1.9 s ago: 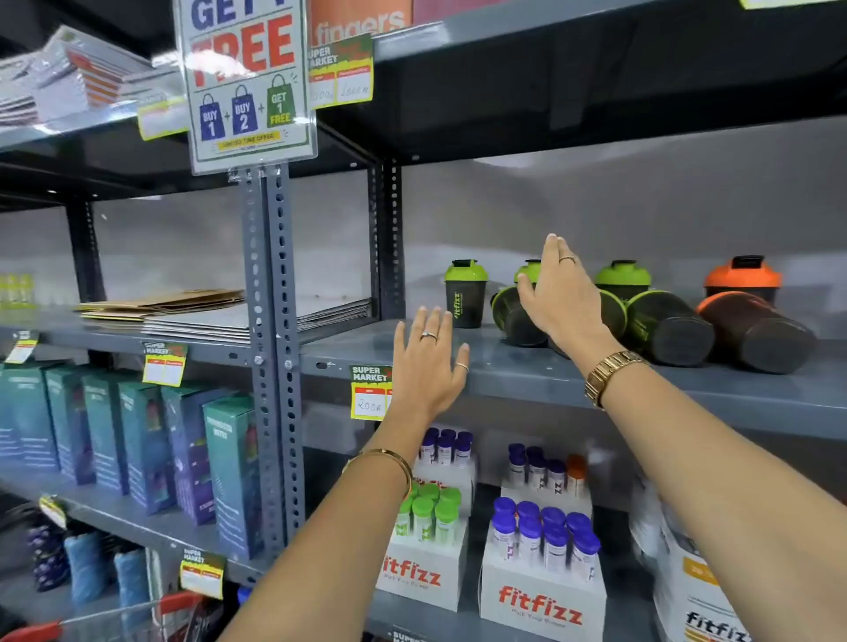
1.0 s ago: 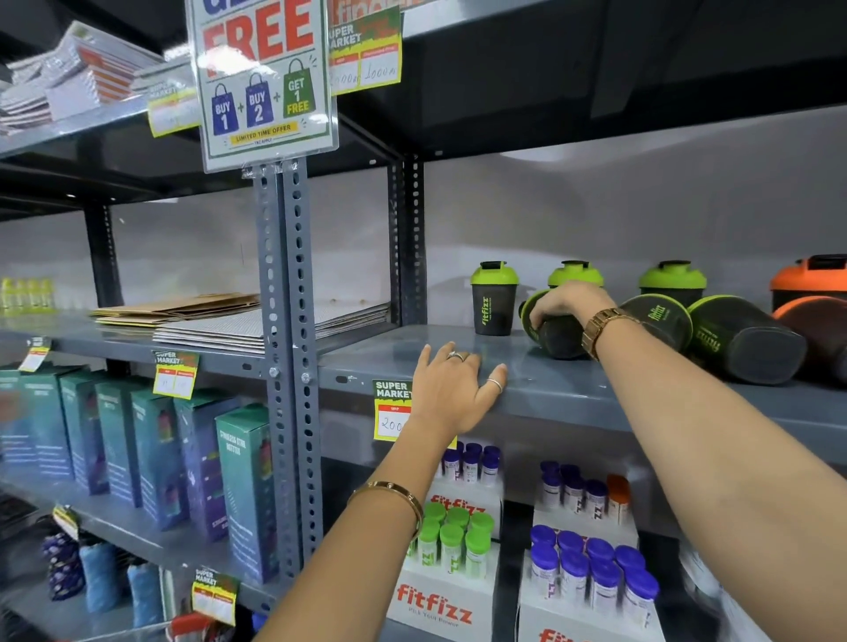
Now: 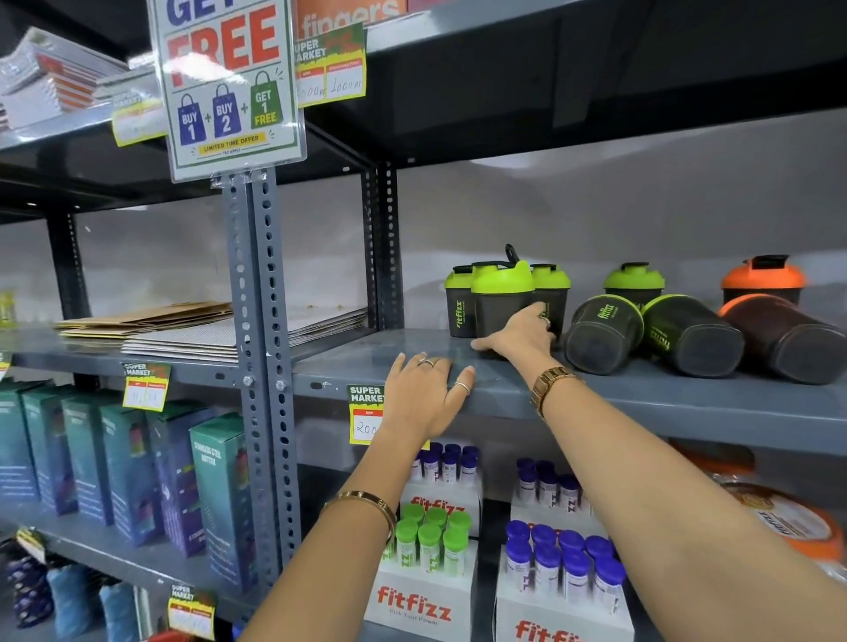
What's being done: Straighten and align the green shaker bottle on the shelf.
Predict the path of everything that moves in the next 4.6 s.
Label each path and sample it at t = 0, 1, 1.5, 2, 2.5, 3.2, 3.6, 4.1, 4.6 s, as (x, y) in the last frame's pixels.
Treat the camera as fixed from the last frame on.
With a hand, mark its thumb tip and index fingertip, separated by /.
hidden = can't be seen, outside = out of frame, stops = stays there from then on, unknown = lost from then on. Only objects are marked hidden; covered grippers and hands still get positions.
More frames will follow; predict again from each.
green-lidded black shaker bottle: (504, 304) (486, 313) (482, 313) (469, 311) stops
green-lidded black shaker bottle: (603, 334) (603, 334) (603, 334) (603, 334) (603, 334) (597, 339) (568, 316) (568, 301) (585, 313)
left hand: (464, 368)/(447, 373) (471, 376)/(437, 378) (473, 374)/(440, 377) (471, 373)/(438, 384) (470, 370)/(440, 377) (481, 371)/(475, 378) stops
right hand: (472, 343)/(537, 313) (477, 282)/(501, 259) (457, 284)/(492, 253) (447, 279)/(478, 256) (473, 258)/(515, 243) (559, 307)/(604, 316) (533, 325)/(599, 291) (547, 346)/(602, 304) (533, 295)/(623, 268)

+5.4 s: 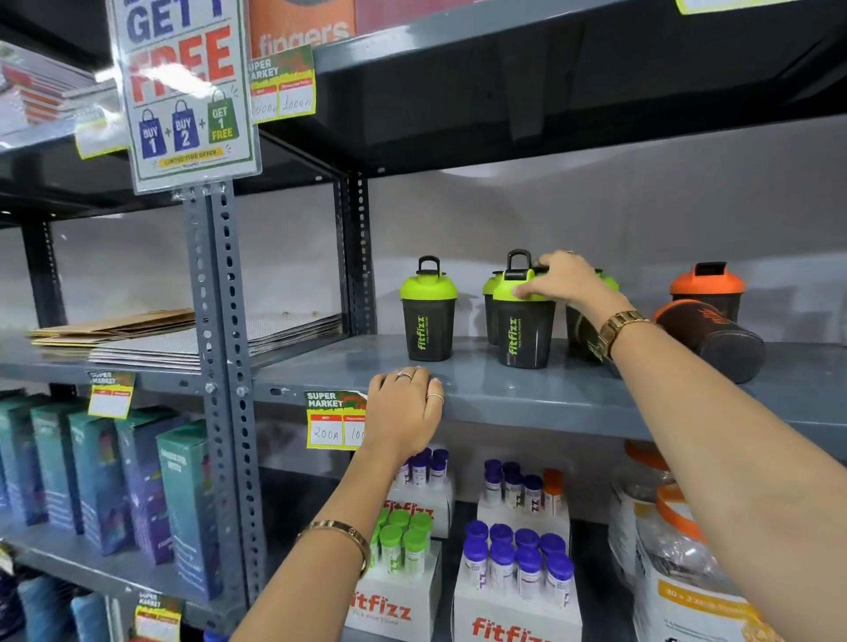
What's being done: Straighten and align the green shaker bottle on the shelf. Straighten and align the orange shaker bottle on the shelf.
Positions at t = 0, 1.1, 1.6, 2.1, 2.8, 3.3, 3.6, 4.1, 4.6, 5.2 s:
green-lidded black shaker bottle: (589, 334) (628, 341) (622, 337) (625, 313) (625, 323) stops
left hand: (429, 375)/(428, 383) (492, 383)/(488, 384) (512, 380)/(514, 376) (513, 379)/(511, 375) (517, 377)/(506, 391) (518, 379)/(505, 391) (517, 381)/(506, 390) (516, 379)/(508, 393) (518, 382)/(508, 391) (548, 378)/(535, 403)
right hand: (513, 290)/(536, 268) (629, 303)/(640, 304) (582, 315)/(606, 325) (590, 321)/(610, 316) (592, 264)/(646, 234) (596, 291)/(620, 264) (628, 297)/(622, 276) (582, 292)/(610, 251) (609, 299)/(609, 250) (692, 288)/(704, 288)

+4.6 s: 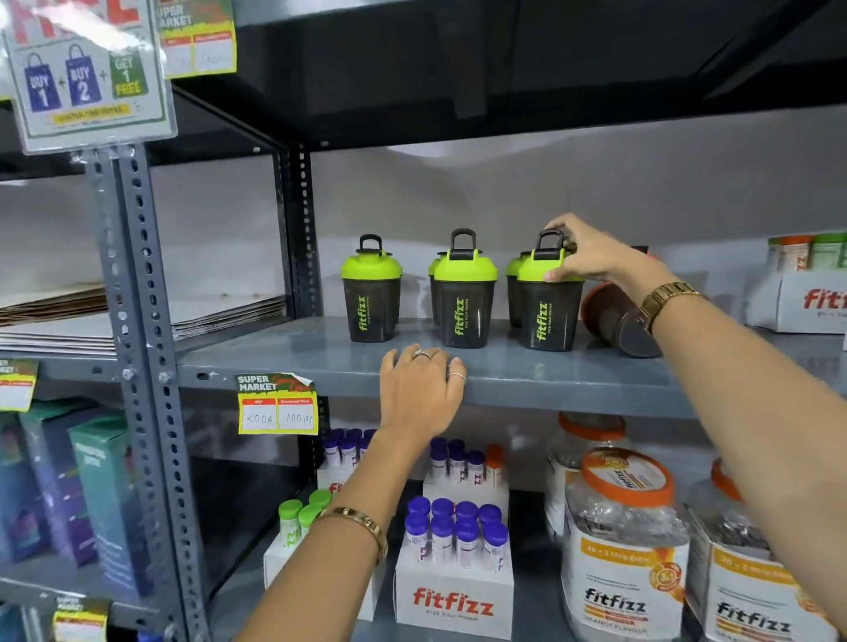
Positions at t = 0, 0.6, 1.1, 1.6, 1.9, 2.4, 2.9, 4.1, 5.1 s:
orange-lidded dark shaker bottle: (617, 319) (617, 319) (660, 316) (662, 316) (678, 295) (694, 288) (716, 295) (707, 300) (680, 296)
left hand: (453, 359)/(446, 369) (482, 355)/(471, 380) (547, 358)/(528, 374) (545, 359)/(530, 371) (545, 359)/(531, 374) (546, 360)/(531, 374) (548, 360)/(528, 370) (574, 361)/(548, 378) (574, 363)/(549, 376)
right hand: (543, 279)/(544, 231) (617, 269)/(628, 270) (632, 283)/(639, 305) (612, 301)/(638, 319) (616, 293)/(641, 289) (617, 318)/(721, 255) (657, 278)/(729, 234) (651, 274)/(651, 239) (653, 278)/(651, 232)

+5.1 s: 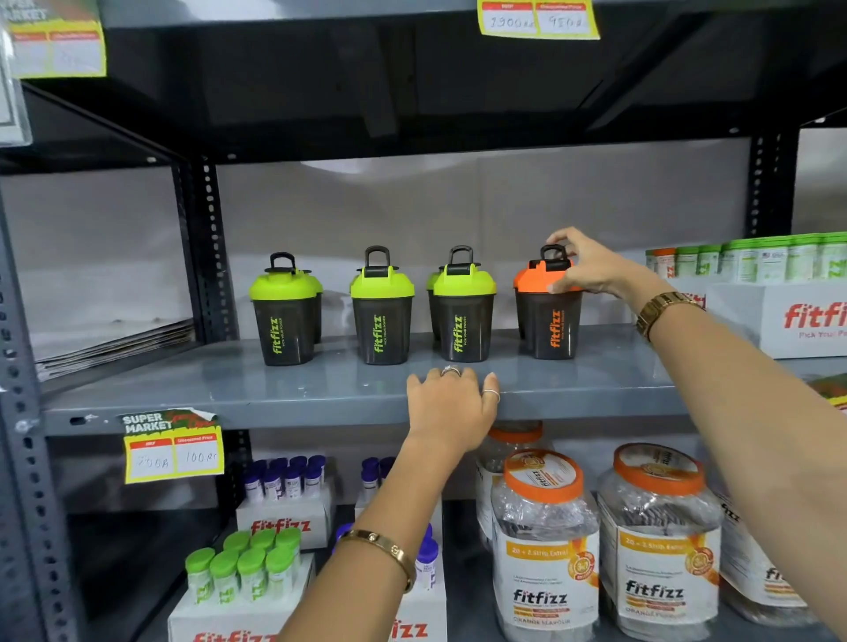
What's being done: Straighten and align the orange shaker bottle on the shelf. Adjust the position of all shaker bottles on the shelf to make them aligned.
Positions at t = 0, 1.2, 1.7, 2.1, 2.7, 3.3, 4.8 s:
left hand: (485, 373)/(466, 386) (498, 348)/(446, 336) (489, 348)/(441, 336) (505, 337)/(441, 327) (486, 344)/(441, 329) (473, 345)/(443, 333) (300, 340)/(251, 307)
right hand: (552, 289)/(548, 247) (535, 335)/(597, 304) (535, 342)/(565, 327) (535, 339)/(569, 326) (537, 336)/(571, 324) (531, 338)/(567, 328) (374, 309)/(412, 281)

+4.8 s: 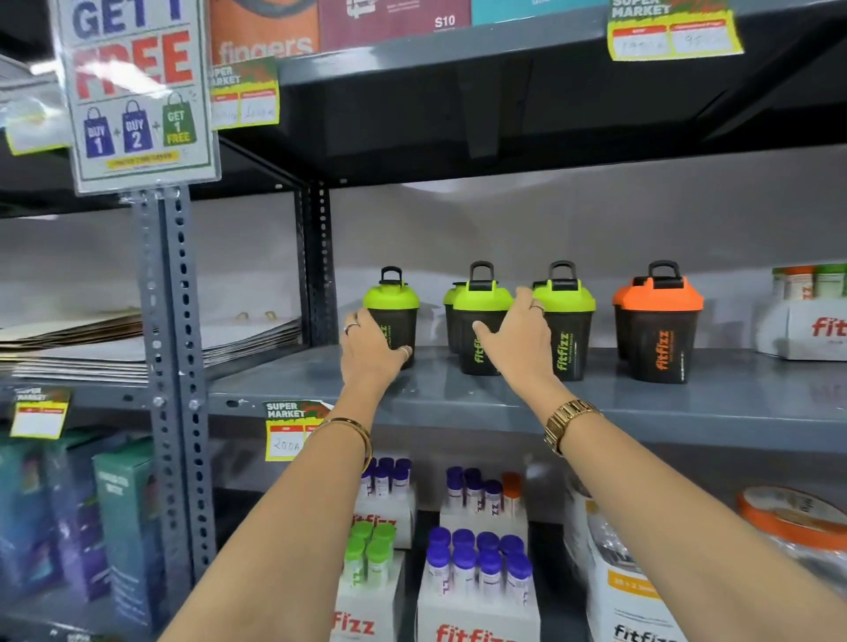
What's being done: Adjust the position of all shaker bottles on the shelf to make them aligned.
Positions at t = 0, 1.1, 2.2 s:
green-lidded black shaker bottle: (392, 322) (376, 324) (373, 322)
green-lidded black shaker bottle: (482, 327) (467, 326) (459, 325)
left hand: (407, 347)/(366, 315) (395, 350)/(361, 341) (391, 367)/(335, 328)
right hand: (479, 321)/(516, 295) (440, 343)/(483, 337) (439, 363)/(496, 337)

